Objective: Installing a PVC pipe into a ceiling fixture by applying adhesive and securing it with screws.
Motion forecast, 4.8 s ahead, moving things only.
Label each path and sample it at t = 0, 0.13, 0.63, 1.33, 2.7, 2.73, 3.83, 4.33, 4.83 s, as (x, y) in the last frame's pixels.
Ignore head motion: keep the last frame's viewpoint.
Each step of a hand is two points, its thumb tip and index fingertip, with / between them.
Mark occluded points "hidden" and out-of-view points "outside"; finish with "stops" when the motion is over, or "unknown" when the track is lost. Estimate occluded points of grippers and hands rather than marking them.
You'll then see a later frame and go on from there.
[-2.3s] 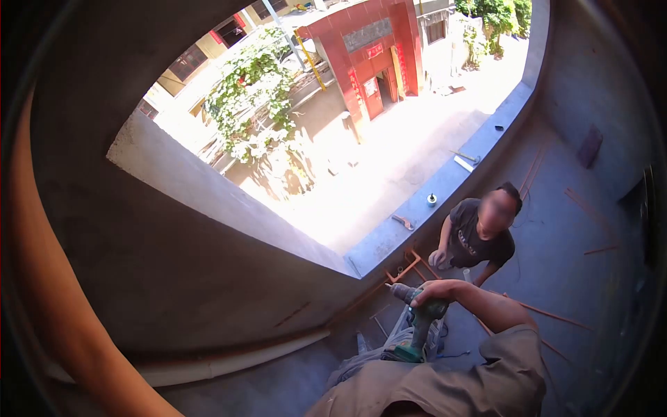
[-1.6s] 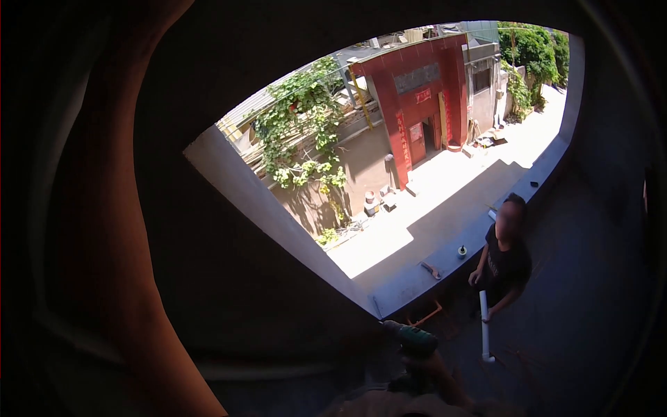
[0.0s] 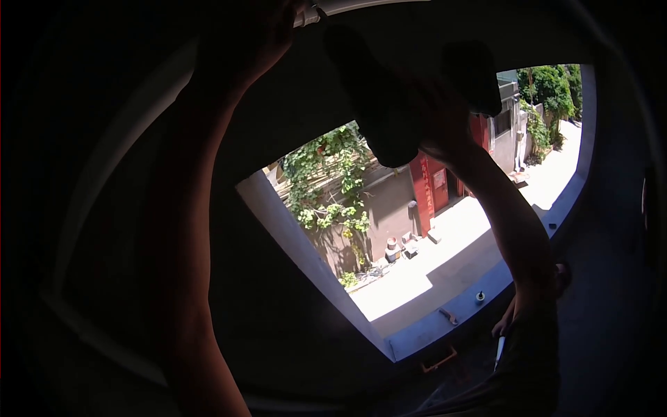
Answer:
green cordless drill: (394, 99) (394, 98) (396, 93) (419, 97) (458, 107) (458, 109) (455, 115) (456, 109) (445, 104)
right hand: (393, 104)/(391, 72) (390, 101)/(386, 66) (392, 95)/(389, 59) (412, 100)/(415, 58) (445, 113)/(459, 62) (443, 113)/(458, 63) (442, 116)/(460, 68) (439, 110)/(454, 59) (434, 106)/(447, 59)

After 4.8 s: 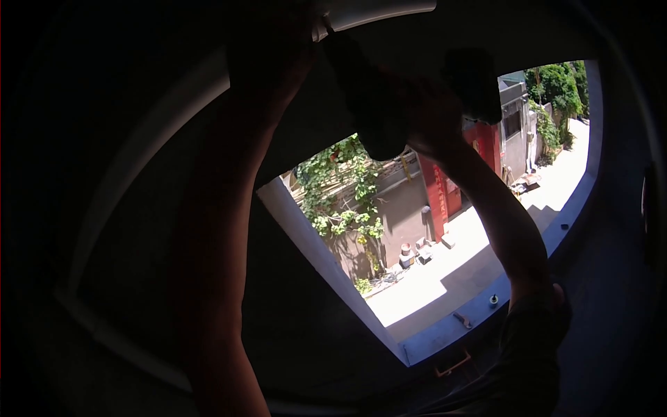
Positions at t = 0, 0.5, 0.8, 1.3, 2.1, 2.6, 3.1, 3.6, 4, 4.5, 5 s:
green cordless drill: (390, 100) (398, 101) (397, 103) (350, 390) outside outside (395, 393) (437, 360) (483, 355) (513, 277) (513, 277)
left hand: (325, 12)/(325, 2) (309, 19)/(311, 14) (301, 21)/(301, 13) (317, 315)/(307, 301) (318, 396)/(320, 396) (341, 393)/(342, 395) outside outside outside (350, 404)/(349, 399) (378, 389)/(376, 385)
right hand: (386, 103)/(382, 68) (391, 104)/(380, 67) (398, 111)/(386, 75) (424, 337)/(421, 315) (427, 383)/(427, 376) (448, 394)/(450, 384) (440, 410)/(444, 397) (455, 397)/(457, 388) (477, 370)/(486, 361) (488, 334)/(493, 325) (473, 416)/(475, 412)

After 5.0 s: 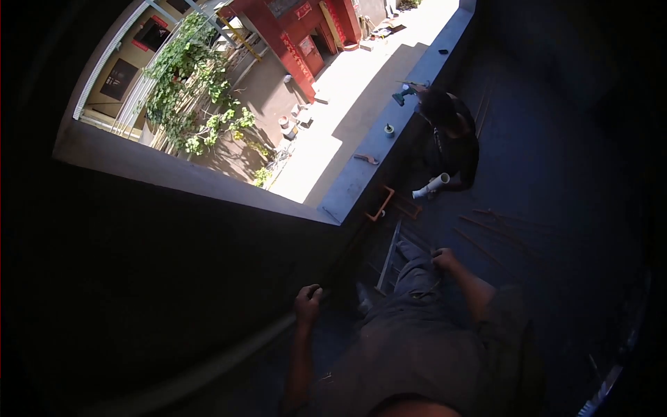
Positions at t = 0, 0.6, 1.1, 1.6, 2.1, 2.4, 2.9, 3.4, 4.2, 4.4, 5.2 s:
left hand: (319, 286)/(316, 282) (334, 323)/(334, 325) (337, 323)/(336, 323) (337, 338)/(336, 338) (334, 333)/(332, 333) (333, 334)/(332, 334) (329, 326)/(328, 326) (333, 334)/(333, 333) (334, 331)/(335, 331) (336, 328)/(336, 329) (316, 309)/(309, 304)
right hand: (432, 262)/(432, 257) (434, 264)/(431, 259) (436, 246)/(434, 239) (444, 173)/(456, 160) (435, 161)/(444, 147) (438, 169)/(445, 157) (440, 219)/(446, 209) (430, 232)/(433, 224) (436, 231)/(437, 224) (436, 231)/(438, 225) (434, 203)/(437, 197)

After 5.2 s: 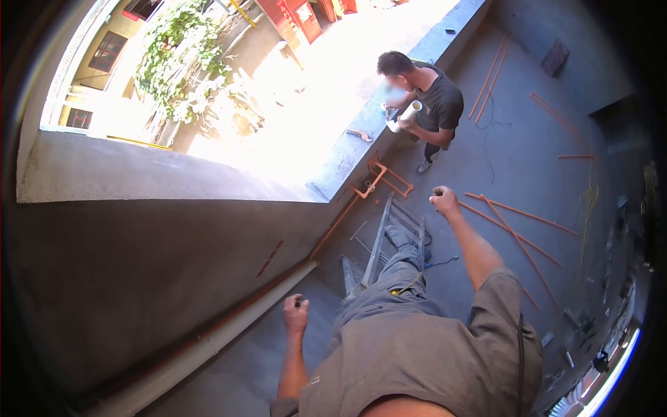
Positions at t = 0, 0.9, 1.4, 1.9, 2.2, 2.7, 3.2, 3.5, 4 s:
small glue brush: hidden (383, 108) (383, 108) (415, 135) (400, 149) hidden hidden hidden hidden
left hand: (304, 301)/(297, 295) (78, 205)/(53, 209) unknown
right hand: (431, 198)/(433, 190) (413, 125)/(413, 122) (407, 151)/(415, 134) (408, 135)/(416, 136) (403, 133)/(407, 133) unknown

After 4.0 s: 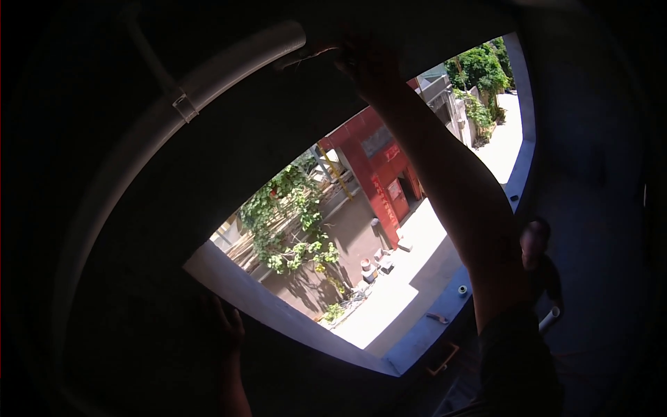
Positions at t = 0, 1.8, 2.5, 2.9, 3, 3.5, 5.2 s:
small glue brush: (304, 57) (307, 63) (314, 37) (376, 133) (422, 195) (468, 279) (454, 273)
short white PVC pipe with elbow: (548, 319) (548, 319) (548, 319) (548, 319) (548, 319) (548, 319) (473, 279)
left hand: (234, 311)/(212, 296) (238, 315)/(216, 303) (240, 316)/(218, 301) (226, 305)/(203, 295) (227, 305)/(200, 292) (228, 296)/(201, 282) (225, 296)/(201, 279)
right hand: (337, 48)/(336, 30) (336, 53)/(332, 49) (333, 7)/(333, 15) (413, 89)/(410, 100) (440, 177)/(439, 177) (477, 273)/(478, 275) (482, 286)/(487, 273)

